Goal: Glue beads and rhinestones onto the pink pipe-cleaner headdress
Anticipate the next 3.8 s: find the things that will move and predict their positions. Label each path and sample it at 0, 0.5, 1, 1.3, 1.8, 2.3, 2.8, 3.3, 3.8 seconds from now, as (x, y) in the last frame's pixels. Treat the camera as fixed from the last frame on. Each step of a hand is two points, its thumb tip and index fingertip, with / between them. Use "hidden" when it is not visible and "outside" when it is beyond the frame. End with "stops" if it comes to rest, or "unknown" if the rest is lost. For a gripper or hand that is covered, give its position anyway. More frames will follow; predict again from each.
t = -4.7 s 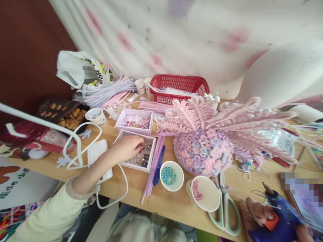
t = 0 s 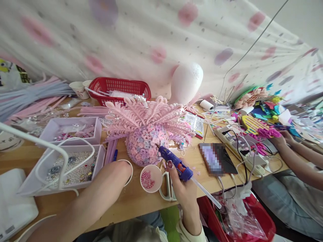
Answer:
blue hot glue gun: (174, 163) (203, 180) (201, 178) (199, 175) stops
left hand: (131, 172)/(129, 167) (115, 177)/(119, 184) (118, 172)/(116, 179) (124, 163)/(123, 167) (155, 143)/(155, 147) (156, 139)/(154, 143) (156, 139)/(158, 134) (154, 135)/(157, 132) (154, 134)/(157, 131)
right hand: (168, 163)/(170, 173) (196, 176)/(188, 179) (197, 175)/(188, 178) (199, 170)/(187, 175) (200, 170)/(190, 175) stops

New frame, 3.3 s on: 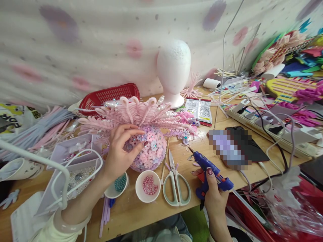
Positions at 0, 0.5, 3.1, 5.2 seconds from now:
blue hot glue gun: (210, 171) (209, 171) (207, 164) (211, 170)
left hand: (141, 139)/(143, 134) (138, 139)/(141, 134) (123, 191)/(130, 195) (137, 184)/(152, 189)
right hand: (206, 168)/(199, 172) (205, 167)/(199, 171) (205, 164)/(206, 167) (208, 169)/(203, 171)

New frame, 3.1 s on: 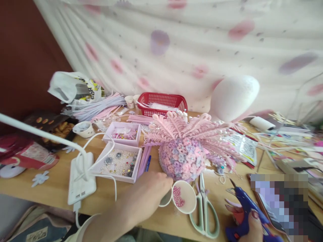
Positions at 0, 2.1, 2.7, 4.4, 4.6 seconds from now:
blue hot glue gun: (247, 210) (252, 219) stops
left hand: (159, 189)/(165, 197) (178, 191)/(189, 203) (170, 177)/(171, 182) (176, 194)/(181, 207) unknown
right hand: (247, 208)/(243, 212) (251, 215)/(238, 215) (249, 214)/(237, 213) (249, 216)/(231, 212) (251, 216)/(233, 215)

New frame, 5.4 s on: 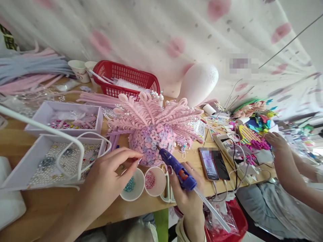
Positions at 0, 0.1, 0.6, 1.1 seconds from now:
blue hot glue gun: (177, 169) (177, 169) (177, 170) (192, 178)
small pink bead: (140, 160) (139, 161) (146, 159) (157, 146)
left hand: (135, 159)/(142, 158) (135, 160)/(141, 160) (141, 157)/(144, 159) (151, 144)/(155, 146)
right hand: (170, 169)/(175, 182) (170, 169)/(175, 181) (170, 171)/(176, 182) (183, 177)/(181, 180)

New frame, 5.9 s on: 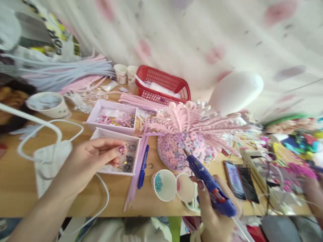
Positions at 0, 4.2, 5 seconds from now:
blue hot glue gun: hidden (229, 203) (207, 189)
left hand: (121, 151)/(125, 145) (168, 148)/(175, 144) (126, 149)/(126, 154)

